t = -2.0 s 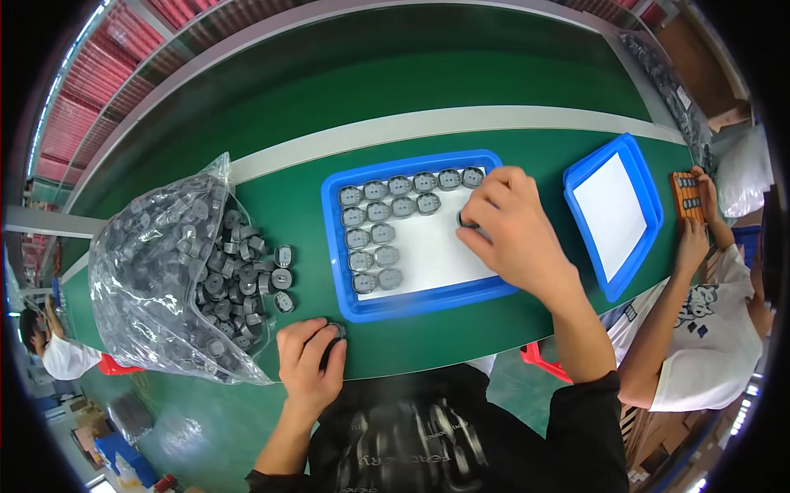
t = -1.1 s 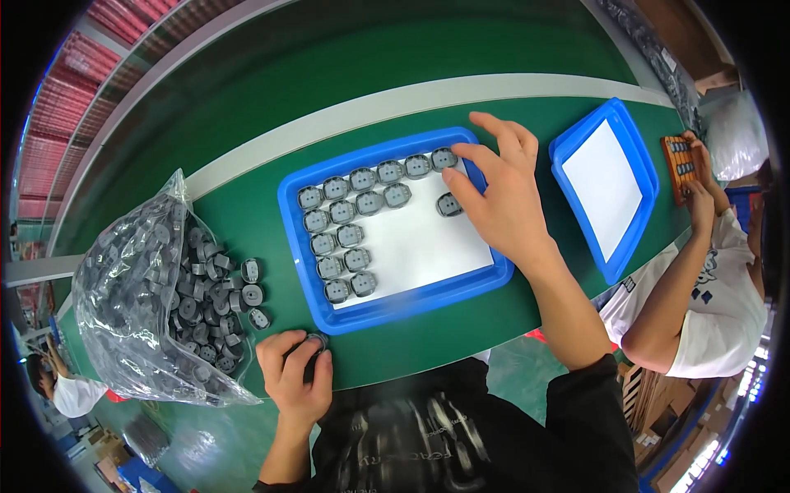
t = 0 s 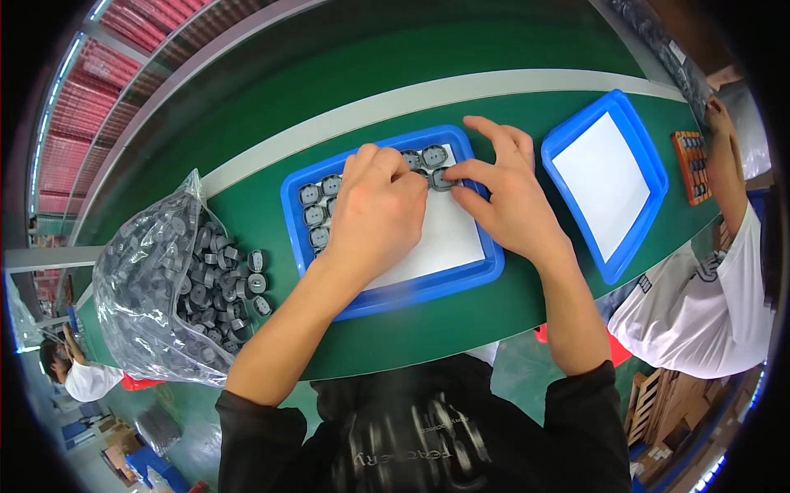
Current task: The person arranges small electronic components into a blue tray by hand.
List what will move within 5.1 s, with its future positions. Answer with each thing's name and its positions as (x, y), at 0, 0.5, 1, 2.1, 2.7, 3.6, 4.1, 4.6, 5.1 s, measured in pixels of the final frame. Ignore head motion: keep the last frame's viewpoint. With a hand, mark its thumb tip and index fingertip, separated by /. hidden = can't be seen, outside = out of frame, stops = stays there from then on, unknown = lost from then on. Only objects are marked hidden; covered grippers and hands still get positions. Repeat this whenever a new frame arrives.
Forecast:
small gray round component: hidden hidden hidden hidden (420, 167) (400, 230) (412, 223) (406, 214) (396, 214)
small gray round component: hidden hidden hidden hidden (278, 293) (343, 353) (379, 269) (379, 217) (376, 221)
left hand: (417, 193)/(422, 188) (418, 192)/(419, 192) (262, 241)/(256, 228) (232, 279)/(237, 264) (271, 294)/(272, 283) (345, 362)/(341, 350) (378, 293)/(381, 278) (377, 230)/(382, 219) (374, 233)/(378, 216)
right hand: (462, 194)/(453, 179) (460, 190)/(450, 180) (468, 177)/(458, 155) (268, 263)/(264, 239) (435, 185)/(428, 155) (415, 238)/(406, 231) (437, 230)/(424, 221) (425, 221)/(419, 218) (424, 214)/(413, 204)

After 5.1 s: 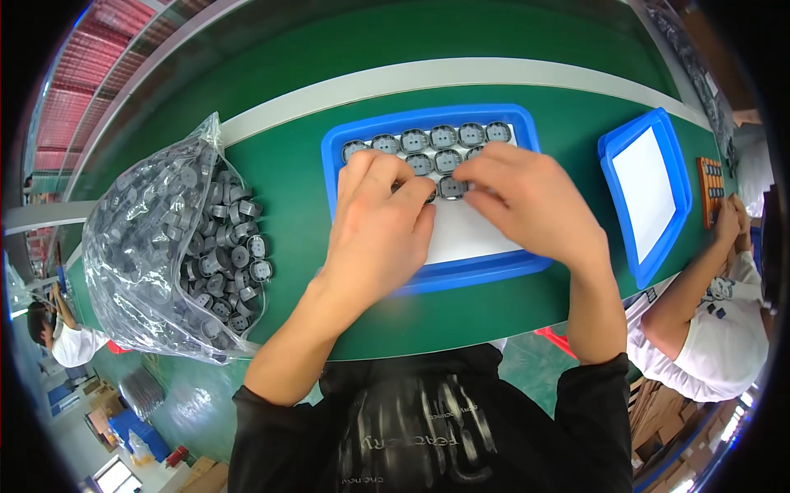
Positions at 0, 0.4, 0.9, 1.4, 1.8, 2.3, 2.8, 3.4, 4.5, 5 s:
small gray round component: (326, 277) (326, 277) (329, 277) (322, 278) (316, 279) (308, 280) (488, 190) (480, 184) stops
small gray round component: hidden hidden hidden hidden (270, 228) (536, 159) (500, 188) (494, 181) (506, 181) (506, 181)
left hand: (419, 205)/(429, 187) (307, 258)/(306, 239) (334, 288)/(327, 264) (319, 279)/(315, 268) (327, 285)/(317, 278) (312, 292)/(308, 282) (477, 210)/(491, 202) (431, 203)/(445, 186) (305, 298)/(315, 272) (328, 287)/(323, 264)
right hand: (476, 192)/(466, 180) (490, 169)/(483, 161) (481, 178)/(473, 158) (296, 234)/(289, 222) (288, 234)/(287, 226) (542, 180)/(547, 173) (514, 208)/(513, 199) (504, 197)/(500, 190) (272, 229)/(262, 216) (284, 231)/(281, 214)

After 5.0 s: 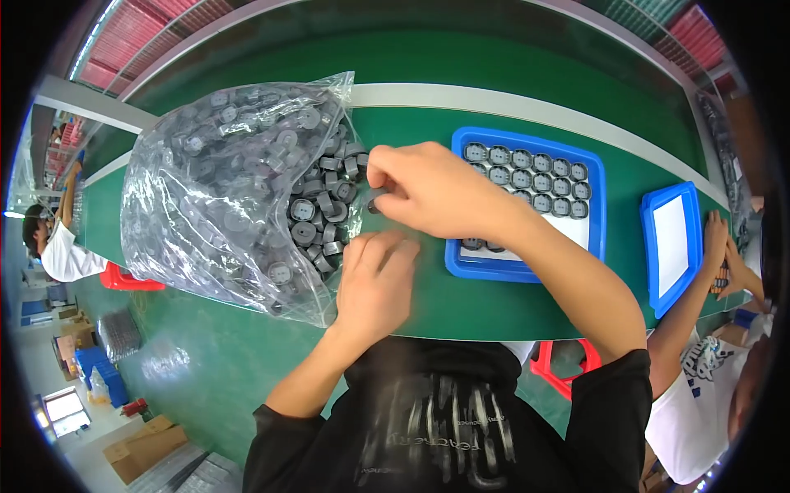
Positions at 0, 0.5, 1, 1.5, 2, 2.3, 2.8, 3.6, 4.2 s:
small gray round component: hidden (393, 248) (387, 245) (483, 243) (521, 218) stops
small gray round component: (375, 201) (615, 277) (588, 300) (596, 279) (540, 223) stops
small gray round component: hidden hidden hidden hidden hidden hidden hidden (435, 264) (412, 263)
small gray round component: hidden hidden hidden hidden hidden hidden (369, 153) (593, 288) (584, 297)
left hand: (405, 266)/(413, 241) (389, 262)/(392, 245) (375, 260)/(380, 245) (458, 260)/(478, 246) (509, 231)/(518, 221) (469, 217)/(480, 193) (347, 169)/(348, 157) (412, 256)/(421, 245) (392, 278)/(401, 258)
right hand: (392, 200)/(391, 184) (606, 281)/(609, 260) (581, 316)/(588, 306) (591, 295)/(600, 286) (542, 237)/(543, 233) (545, 235)/(540, 222) (380, 165)/(385, 147) (584, 301)/(600, 288) (580, 314)/(587, 299)

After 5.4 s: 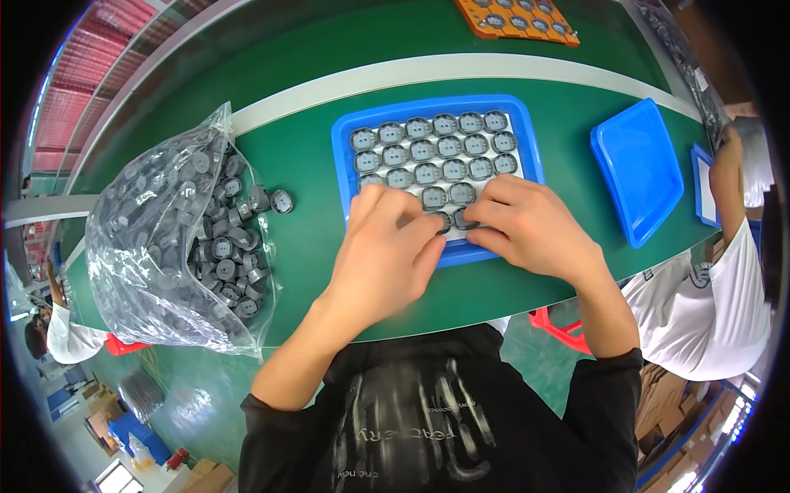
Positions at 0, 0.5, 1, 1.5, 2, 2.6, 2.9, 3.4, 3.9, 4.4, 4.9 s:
small gray round component: hidden (262, 199) (345, 258) (328, 247) (334, 259) (332, 246) (498, 198) (485, 190) hidden hidden hidden
small gray round component: hidden hidden (581, 208) (567, 242) (569, 245) (586, 228) (510, 192) (497, 187) (504, 185) stops
small gray round component: hidden hidden hidden hidden hidden hidden hidden hidden hidden (306, 188) (301, 171)
left hand: (423, 239)/(432, 227) (271, 207)/(265, 182) (327, 255)/(330, 240) (324, 278)/(323, 263) (334, 277)/(327, 264) (330, 266)/(332, 251) (479, 213)/(493, 203) (464, 206)/(474, 190) (260, 223)/(255, 200) (296, 231)/(307, 194) (306, 246)/(309, 226)
right hand: (476, 234)/(473, 218) (290, 211)/(292, 187) (567, 212)/(580, 201) (562, 260)/(568, 245) (571, 258)/(574, 245) (582, 242)/(591, 229) (522, 209)/(523, 200) (513, 203)/(508, 195) (344, 209)/(331, 190) (334, 171)/(329, 163) (308, 185)/(296, 167)

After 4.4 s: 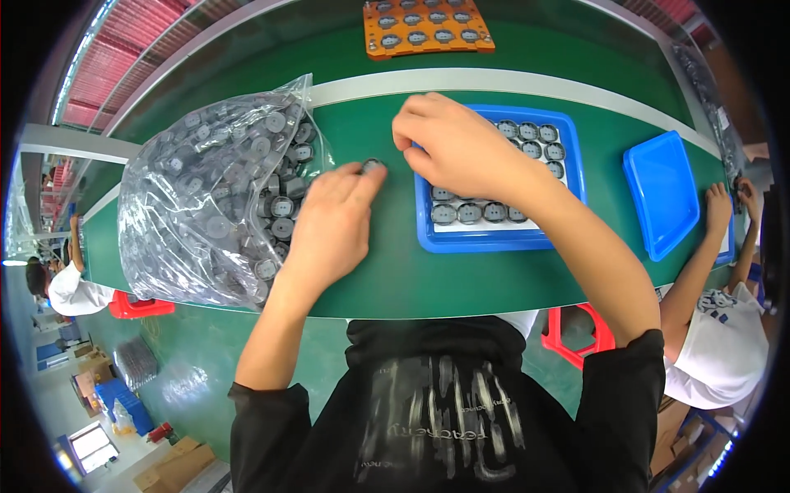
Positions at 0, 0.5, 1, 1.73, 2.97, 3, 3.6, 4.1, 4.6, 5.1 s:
blue tray with white liner: (500, 177) (500, 177) (500, 177) (500, 177) (500, 177) (500, 177) (505, 173) (478, 25) (452, 15) (413, 8)
small gray round component: hidden hidden (371, 237) (366, 239) (522, 210) (522, 210) (523, 211) hidden hidden hidden
small gray round component: (373, 168) (372, 151) (598, 261) (593, 262) (542, 211) (542, 210) (545, 210) hidden hidden hidden
left hand: (359, 206)/(379, 171) (365, 222)/(374, 202) (373, 257)/(370, 247) (361, 251)/(370, 236) (520, 221)/(532, 214) (520, 221)/(531, 213) (408, 173)/(403, 144) (403, 11)/(400, 19) (379, 8)/(376, 16) (333, 8)/(333, 16)
right hand: (408, 154)/(404, 147) (382, 162)/(373, 144) (590, 264)/(605, 263) (595, 275)/(598, 263) (557, 225)/(558, 221) (557, 224)/(558, 220) (568, 195)/(565, 173) (530, 50)/(530, 42) (471, 32)/(482, 23) (578, 50)/(579, 40)

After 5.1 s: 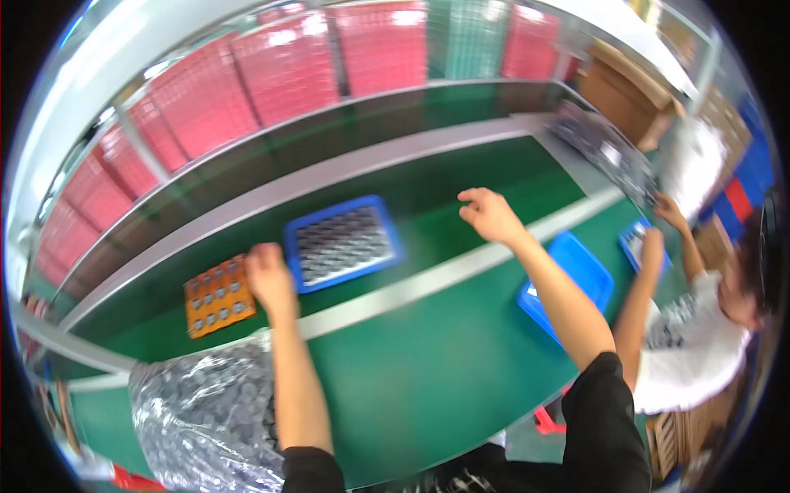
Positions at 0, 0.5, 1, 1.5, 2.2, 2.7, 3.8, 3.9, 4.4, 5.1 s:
unlined blue tray: (570, 281) (550, 285) (563, 272) (450, 366) (453, 389) (463, 391) stops
handful of gray round components: hidden hidden hidden (307, 381) (470, 369) (445, 385) (436, 389) (436, 389) (436, 388) (455, 385)
left hand: (268, 245)/(268, 248) (311, 323)/(300, 306) (332, 377)/(295, 362) (325, 381)/(315, 381) (471, 378)/(474, 358) (426, 379)/(434, 362) (406, 383)/(404, 373) (408, 383)/(405, 373) (410, 381)/(407, 372) (426, 405)/(428, 394)
right hand: (465, 214)/(464, 199) (576, 252)/(578, 243) (593, 237)/(586, 224) (491, 322)/(488, 298) (507, 360)/(489, 342) (460, 387)/(445, 373) (442, 375)/(442, 365) (439, 374)/(442, 365) (442, 370)/(433, 367) (477, 403)/(468, 389)

